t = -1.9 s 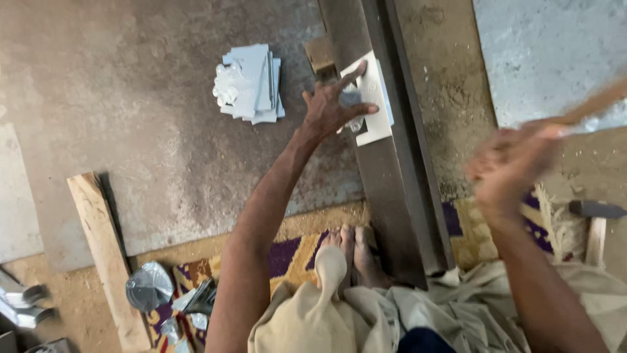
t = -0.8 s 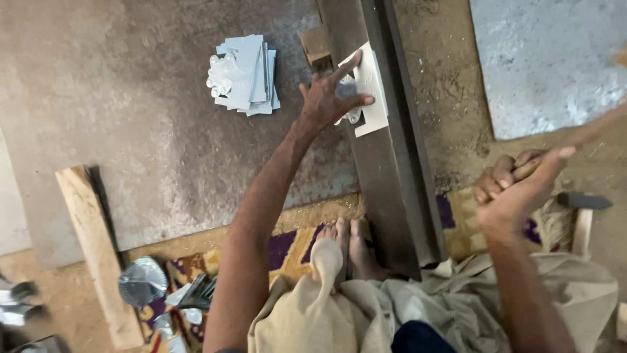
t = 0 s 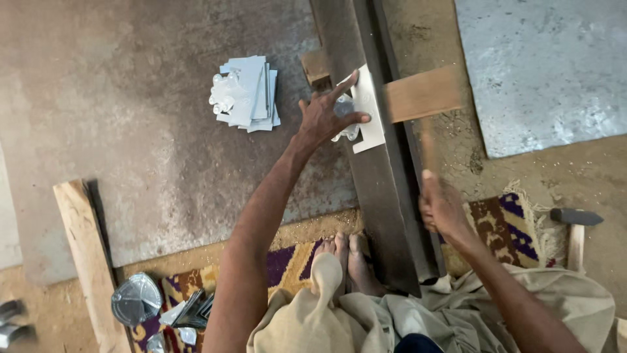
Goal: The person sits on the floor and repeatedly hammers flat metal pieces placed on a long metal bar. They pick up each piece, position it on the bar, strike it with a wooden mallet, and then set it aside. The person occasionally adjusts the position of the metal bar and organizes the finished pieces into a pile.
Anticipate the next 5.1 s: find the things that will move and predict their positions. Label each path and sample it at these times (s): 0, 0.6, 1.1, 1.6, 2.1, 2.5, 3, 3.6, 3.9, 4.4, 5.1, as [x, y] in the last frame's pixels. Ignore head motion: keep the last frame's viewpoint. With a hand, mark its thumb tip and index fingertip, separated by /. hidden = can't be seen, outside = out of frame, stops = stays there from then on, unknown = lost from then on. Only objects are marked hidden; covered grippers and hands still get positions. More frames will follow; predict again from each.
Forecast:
wooden mallet with rectangular head: [426, 113] [479, 182] [532, 199] [508, 173] [587, 215] stops
long dark metal bar: [384, 152] [384, 152] [384, 152] [384, 152] [384, 152] [377, 133] [383, 163] [381, 155] [379, 158] [373, 137] [374, 98]
flat metal piece with star-shaped tab: [360, 111] [324, 124] [296, 165] stops
left hand: [369, 126]/[356, 79] [313, 140]/[306, 115] [304, 224]/[298, 207] [343, 240]/[336, 226] [379, 253]/[355, 218] [404, 248]/[377, 224] [399, 239]/[390, 228] [399, 232]/[393, 231] [402, 235]/[398, 230] [397, 240]/[393, 231] [426, 241]/[401, 233]
right hand: [444, 168]/[435, 193] [479, 243]/[471, 263] [545, 199]/[541, 217] [484, 219]/[489, 227] [572, 296]/[549, 280] [396, 276]/[414, 278] [394, 269]/[414, 271] [396, 265]/[414, 266] [394, 264]/[412, 265] [395, 258]/[410, 262] [437, 244]/[445, 246]

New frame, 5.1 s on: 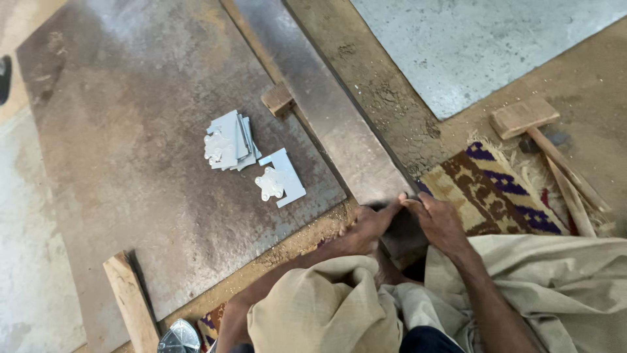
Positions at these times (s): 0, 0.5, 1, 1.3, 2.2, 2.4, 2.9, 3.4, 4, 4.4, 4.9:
wooden mallet with rectangular head: [533, 130] [533, 130] [533, 130] [533, 130] [533, 130] [533, 130] [533, 130] [540, 129] [500, 145] [478, 170] [482, 166]
long dark metal bar: [325, 106] [359, 105] [411, 175] [413, 183] [391, 155] [388, 153] [338, 101] stops
flat metal piece with star-shaped tab: [279, 179] [279, 179] [279, 179] [279, 179] [279, 179] [279, 179] [279, 179] [277, 181] [275, 179] [280, 162] [294, 159]
left hand: [398, 204]/[383, 210] [417, 196]/[397, 185] [319, 226]/[299, 216] [324, 263]/[313, 260] [132, 245]/[125, 247] [195, 243]/[181, 245] [300, 171]/[259, 167] [294, 192]/[244, 174] [275, 180]/[258, 169] [296, 161]/[282, 156] [277, 156]/[275, 166]
right hand: [406, 203]/[420, 205] [435, 179]/[438, 187] [440, 186]/[450, 197] [439, 188]/[457, 207] [430, 185]/[428, 194] [434, 185]/[439, 189] [486, 164]/[501, 176] [578, 164]/[616, 151] [502, 188]/[504, 202] [483, 216]/[499, 210] [415, 180]/[425, 171]

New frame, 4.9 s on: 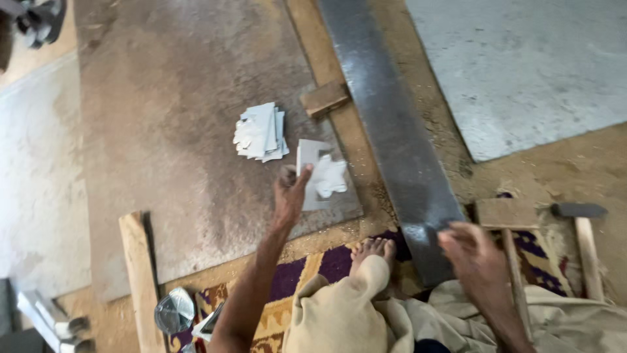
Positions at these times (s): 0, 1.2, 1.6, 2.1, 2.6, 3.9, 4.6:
flat metal piece with star-shaped tab: [321, 175] [337, 193] [342, 190] [307, 188] stops
flat metal piece with star-shaped tab: [255, 131] [255, 131] [255, 131] [259, 130] hidden [321, 184] [330, 187]
left hand: [308, 172]/[303, 180] [310, 203]/[319, 186] [299, 195]/[301, 195] [271, 134]/[255, 117] unknown
right hand: [443, 237]/[453, 226] [343, 201]/[342, 194] [362, 189]/[363, 185] [330, 225]/[332, 221] [346, 209]/[352, 200] [326, 218]/[334, 198] [351, 193]/[352, 191]

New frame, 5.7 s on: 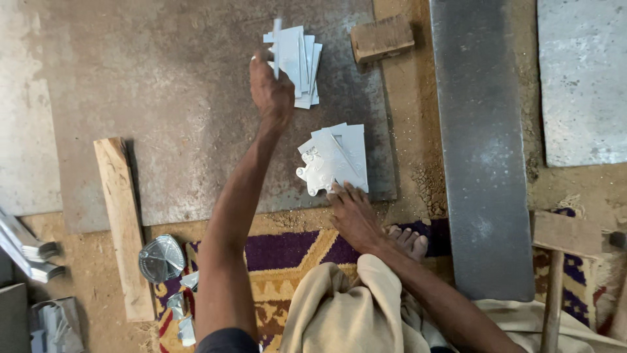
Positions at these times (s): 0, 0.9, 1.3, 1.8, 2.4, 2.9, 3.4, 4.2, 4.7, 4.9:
flat metal piece with star-shaped tab: [275, 51] [361, 167] [358, 176] [373, 171] [388, 157] [338, 150] stops
flat metal piece with star-shaped tab: hidden [359, 167] [355, 176] [352, 170] [331, 156] hidden hidden hidden hidden hidden
flat metal piece with star-shaped tab: hidden [281, 65] [281, 65] [281, 65] [281, 65] [280, 60] [307, 99] [351, 165] [346, 171] [342, 177]
left hand: [283, 69]/[274, 52] [373, 194]/[350, 135] [367, 183]/[346, 138] [352, 175]/[348, 141] [314, 152]/[296, 140] [302, 71]/[287, 49] [303, 85]/[279, 66] [353, 180]/[350, 144] [350, 179]/[352, 155] [341, 172]/[349, 154]
right hand: [330, 217]/[332, 191] [368, 213]/[367, 175] [371, 206]/[368, 180] [395, 191]/[389, 176] [414, 173]/[408, 162] [342, 218]/[341, 207] [383, 193]/[387, 174] [376, 211]/[378, 182] [368, 202]/[364, 184] [374, 201]/[376, 186]

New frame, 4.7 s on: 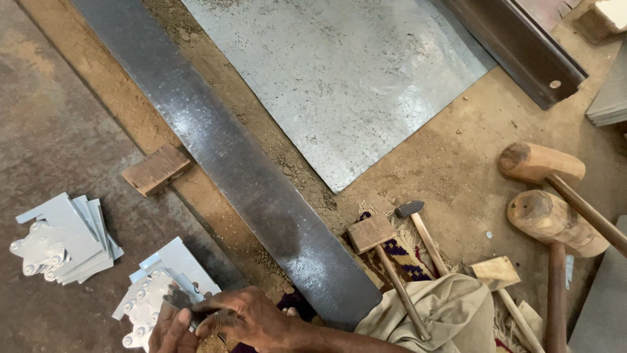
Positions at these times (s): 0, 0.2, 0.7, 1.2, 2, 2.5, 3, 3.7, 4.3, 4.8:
flat metal piece with star-shaped tab: [184, 304] [185, 312] [219, 272] [159, 301] [157, 285] [156, 275] hidden hidden hidden hidden
flat metal piece with star-shaped tab: [56, 238] [56, 238] [56, 238] [47, 241] [144, 277] [171, 302] [197, 295] [123, 308] [90, 333] [90, 333]
flat metal piece with star-shaped tab: hidden hidden hidden hidden [63, 242] [63, 242] [63, 242] [46, 249] [9, 247] [162, 310]
left hand: [185, 312]/[183, 284] [174, 311]/[181, 284] [133, 321]/[139, 310] [68, 245]/[31, 241] [135, 285]/[131, 275] [162, 298]/[150, 284] [128, 341]/[147, 315] [77, 252]/[49, 244] [37, 254]/[28, 257] [191, 318]/[138, 283]
right hand: [205, 328]/[195, 312] [214, 321]/[204, 307] [248, 262]/[247, 263] outside/[159, 345] [213, 294]/[216, 270] [208, 341]/[192, 315] [237, 290]/[228, 297] outside/[163, 336] [205, 300]/[207, 277] [207, 321]/[199, 291]

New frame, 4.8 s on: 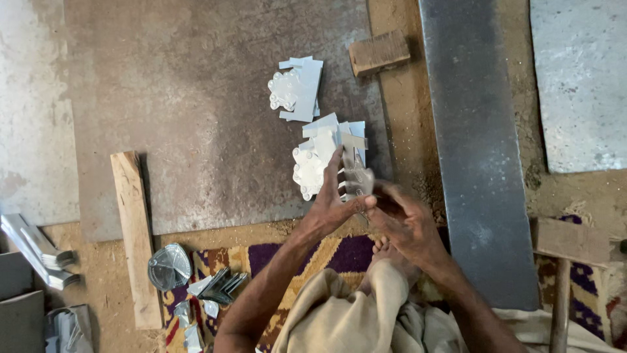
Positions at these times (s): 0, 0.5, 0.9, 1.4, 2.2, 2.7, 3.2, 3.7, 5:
flat metal piece with star-shaped tab: [356, 178] [350, 173] [355, 178] [376, 155] [315, 161] [315, 161] hidden hidden hidden
flat metal piece with star-shaped tab: hidden [349, 173] [334, 183] [325, 165] hidden hidden hidden hidden hidden
flat metal piece with star-shaped tab: [296, 89] [296, 89] [296, 89] [296, 89] [292, 67] [377, 163] [318, 169] [287, 157] [287, 157]
flat metal piece with star-shaped tab: hidden hidden hidden hidden [298, 87] [298, 87] [298, 87] [291, 85] [433, 178]
left hand: [369, 199]/[333, 146] [353, 192]/[343, 154] [327, 191]/[336, 157] [304, 171]/[293, 161] [295, 75]/[297, 58] [356, 168]/[341, 151] [309, 161]/[294, 155] [321, 91]/[304, 70] [419, 206]/[390, 152]
right hand: [375, 209]/[376, 181] [357, 214]/[359, 185] [378, 197]/[370, 185] [409, 172]/[403, 169] [354, 198]/[360, 183] [383, 181]/[385, 169] [348, 216]/[351, 195] [373, 206]/[371, 200] [406, 231]/[400, 199]

